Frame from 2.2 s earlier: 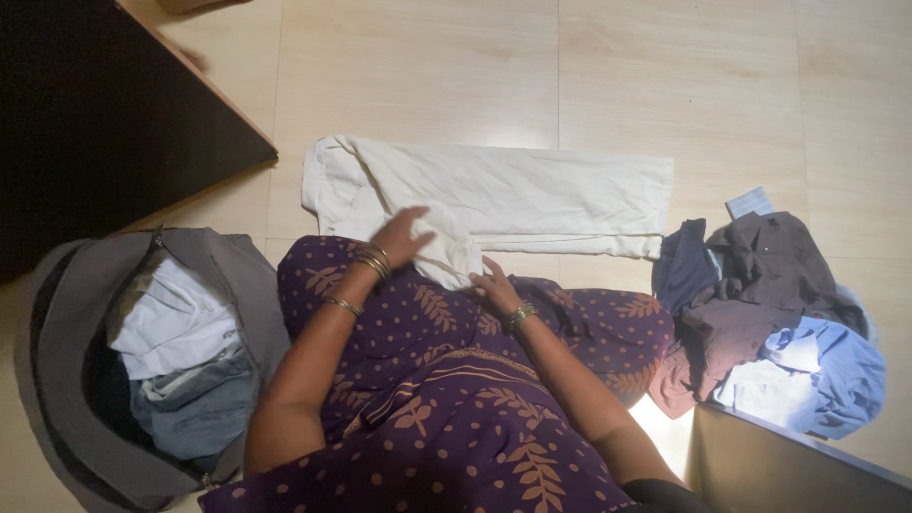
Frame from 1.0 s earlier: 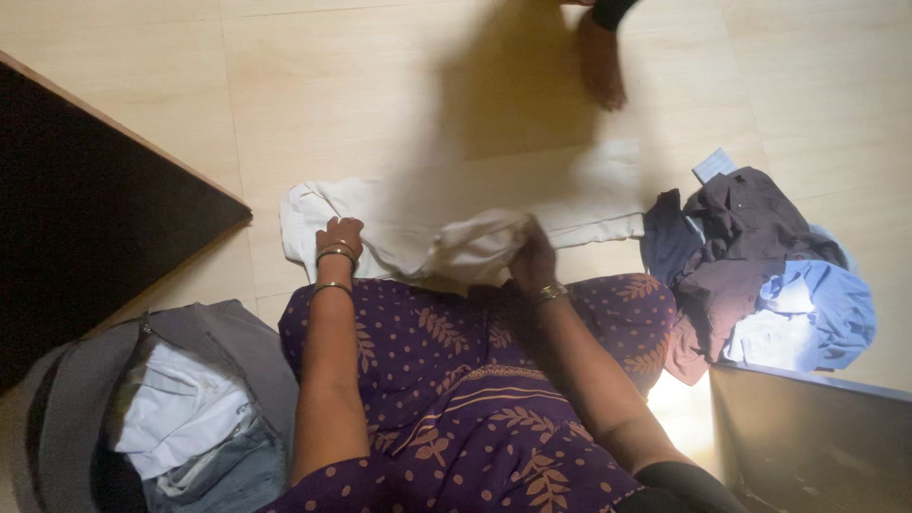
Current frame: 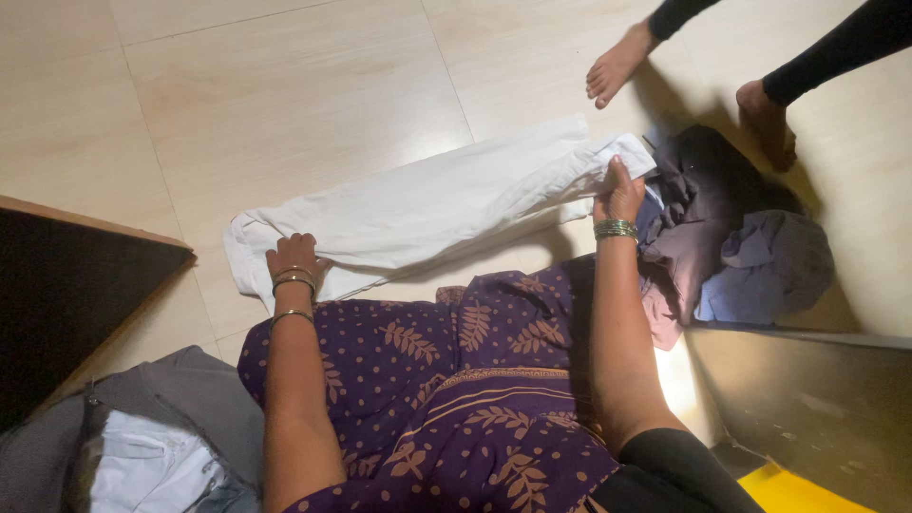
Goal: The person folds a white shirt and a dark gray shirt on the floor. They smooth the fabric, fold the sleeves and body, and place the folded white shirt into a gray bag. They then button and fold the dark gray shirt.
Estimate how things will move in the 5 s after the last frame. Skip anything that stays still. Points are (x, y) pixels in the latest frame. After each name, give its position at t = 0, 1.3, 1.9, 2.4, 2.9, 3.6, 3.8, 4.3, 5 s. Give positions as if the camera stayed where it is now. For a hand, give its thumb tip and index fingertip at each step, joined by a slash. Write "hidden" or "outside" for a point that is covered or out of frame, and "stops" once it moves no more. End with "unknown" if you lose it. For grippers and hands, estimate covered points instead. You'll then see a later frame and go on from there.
left hand: (331, 261)/(312, 246) (314, 231)/(312, 236) (318, 238)/(315, 239) (328, 240)/(317, 236) (331, 245)/(318, 237) (339, 258)/(314, 233) (339, 259)/(315, 233) (367, 260)/(364, 227) (307, 228)/(309, 225)
right hand: (616, 157)/(624, 150) (626, 168)/(627, 165) (615, 156)/(618, 133) (617, 151)/(600, 128) (623, 149)/(608, 124) (618, 149)/(608, 125) (597, 159)/(596, 136) (571, 173)/(570, 165) (609, 120)/(611, 106)

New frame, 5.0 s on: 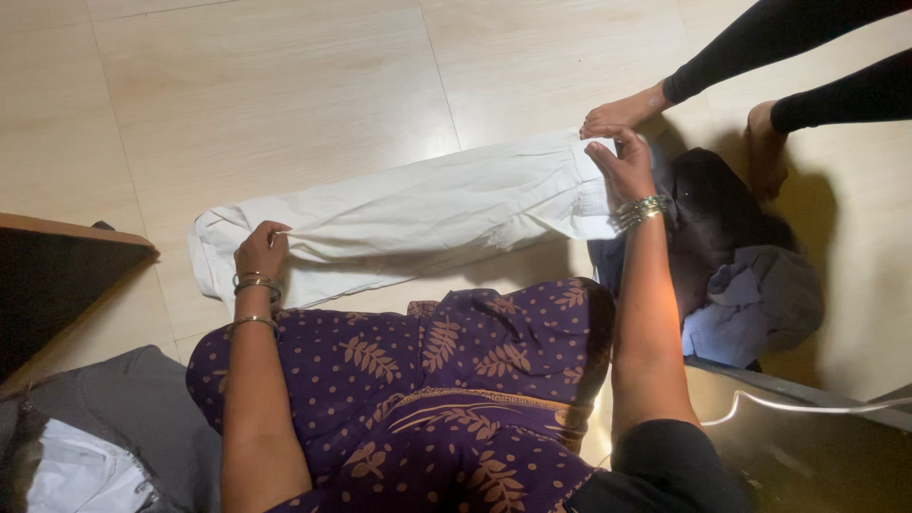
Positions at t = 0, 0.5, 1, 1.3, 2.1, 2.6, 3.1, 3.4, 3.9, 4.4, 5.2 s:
left hand: (281, 235)/(285, 232) (306, 248)/(286, 223) (285, 228)/(287, 224) (297, 227)/(288, 214) (363, 256)/(356, 226) (347, 240)/(332, 240) (379, 273)/(375, 264) (380, 305)/(371, 294) (284, 243)/(291, 233) (379, 252)/(381, 236) (412, 273)/(386, 228)
right hand: (591, 150)/(594, 136) (557, 190)/(567, 168) (573, 177)/(577, 161) (562, 182)/(580, 162) (543, 180)/(552, 160) (434, 255)/(433, 238) (431, 275)/(431, 273) (436, 273)/(440, 267) (439, 276)/(438, 260) (437, 272)/(435, 251) (444, 264)/(441, 237)

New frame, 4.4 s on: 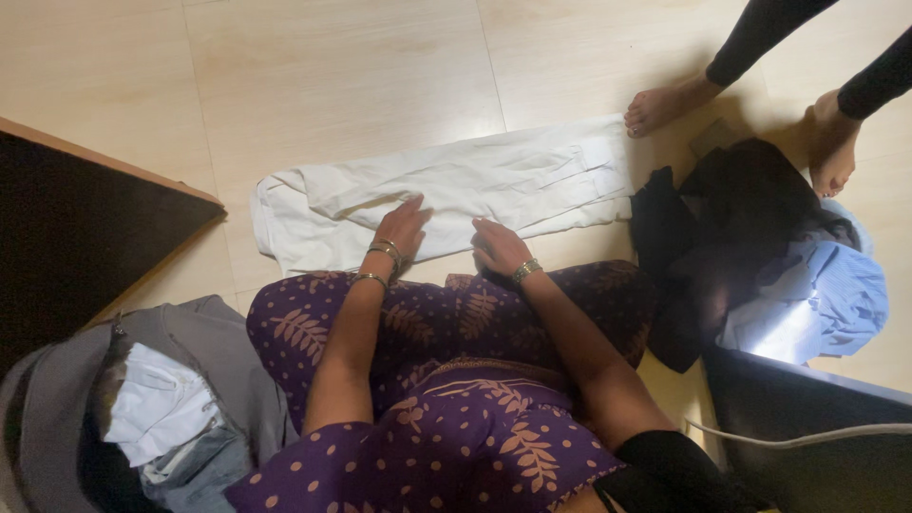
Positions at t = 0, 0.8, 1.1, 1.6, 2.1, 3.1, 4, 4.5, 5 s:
white shirt: (442, 192) (445, 192) (439, 193) (442, 191) (440, 195) (431, 195) (436, 198) (414, 193) (412, 195)
left hand: (419, 226)/(422, 211) (451, 248)/(427, 203) (444, 252)/(414, 205) (447, 250)/(415, 203) stops
right hand: (475, 249)/(474, 228) (482, 240)/(481, 213) (533, 209)/(561, 185) (463, 222)/(474, 184) (553, 165)/(580, 136) (603, 146)/(636, 123) (601, 154)/(631, 139) (518, 195)/(515, 165) (489, 216)/(499, 179)

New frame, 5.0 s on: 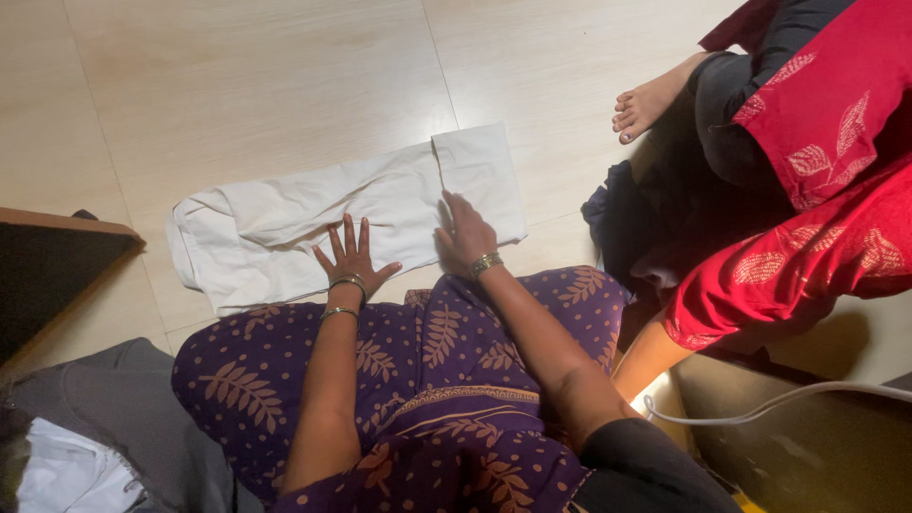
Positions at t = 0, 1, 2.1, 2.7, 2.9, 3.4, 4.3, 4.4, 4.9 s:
white shirt: (356, 214) (353, 214) (357, 211) (358, 209) (360, 213) (367, 214) (369, 231) (367, 232) (360, 233)
left hand: (402, 265)/(365, 218) (404, 266)/(366, 219) (406, 267)/(368, 220) (407, 264)/(370, 217) (409, 264)/(372, 216) (426, 245)/(404, 206) (418, 227)/(422, 226) (428, 233)/(426, 230) (426, 244)/(422, 232)
right hand: (437, 231)/(446, 194) (437, 223)/(445, 185) (427, 184)/(440, 146) (520, 190)/(538, 178) (511, 201)/(529, 194) (514, 205)/(518, 199) (432, 284)/(437, 245) (445, 270)/(451, 239) (472, 241)/(483, 222)

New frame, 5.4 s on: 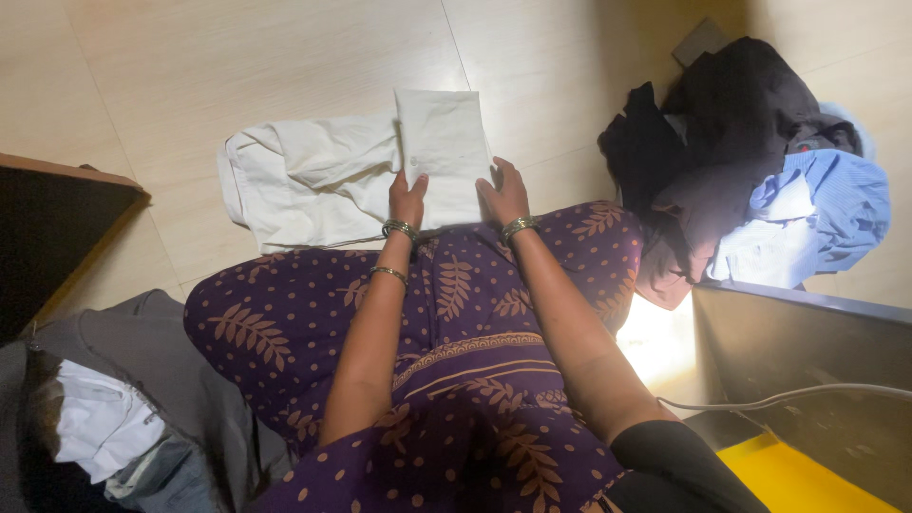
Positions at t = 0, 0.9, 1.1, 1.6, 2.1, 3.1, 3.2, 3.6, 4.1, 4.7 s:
white shirt: (361, 174) (370, 174) (431, 166) (436, 170) (431, 173) (423, 178) (422, 177) (420, 178) (415, 178) (415, 184)
left hand: (425, 178)/(419, 170) (426, 195)/(414, 184) (420, 207)/(413, 194) (402, 231)/(399, 213) (394, 209)/(366, 177) (420, 228)/(402, 218) (414, 214)/(397, 201) (381, 204)/(360, 181) (391, 216)/(367, 184) (401, 184)/(378, 145)
right hand: (480, 181)/(498, 158) (477, 181)/(484, 188) (534, 142)/(539, 140) (409, 233)/(401, 218) (413, 247)/(394, 214) (477, 218)/(478, 200) (486, 205)/(487, 182) (437, 241)/(440, 192) (452, 210)/(443, 180) (397, 172)/(403, 132)

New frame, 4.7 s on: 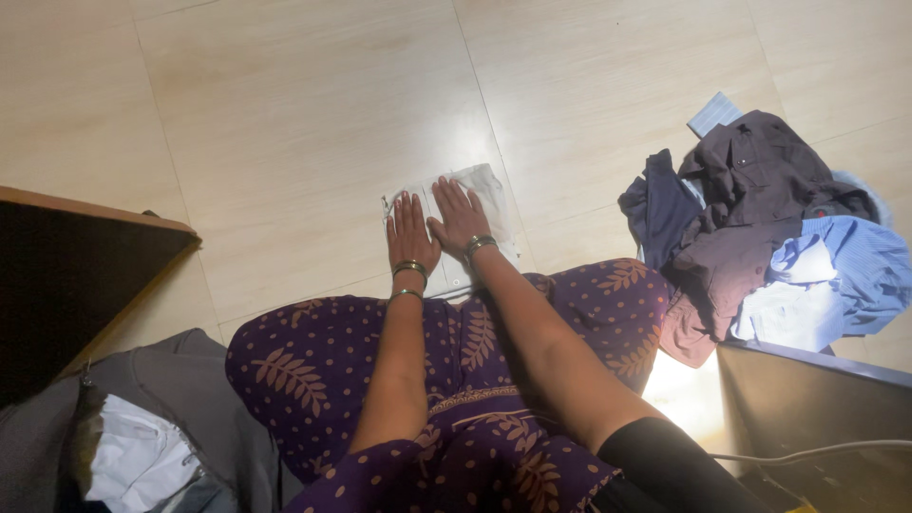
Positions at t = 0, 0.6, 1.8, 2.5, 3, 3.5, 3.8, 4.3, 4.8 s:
white shirt: (446, 232) (450, 239) (462, 234) (453, 206) (451, 232) stops
left hand: (433, 232)/(412, 195) (446, 232)/(402, 195) (431, 241)/(423, 231) (423, 249)/(395, 230) (442, 270)/(448, 229) (463, 279)/(452, 236) (459, 258)/(434, 216) (443, 241)/(418, 212) (440, 238)/(413, 209)
right hand: (430, 221)/(436, 185) (446, 206)/(482, 167) (504, 227)/(506, 226) (505, 233)/(517, 204) (506, 209)/(520, 186) (496, 204)/(500, 191) (486, 209)/(496, 183) (451, 233)/(464, 198) (458, 224)/(488, 179)

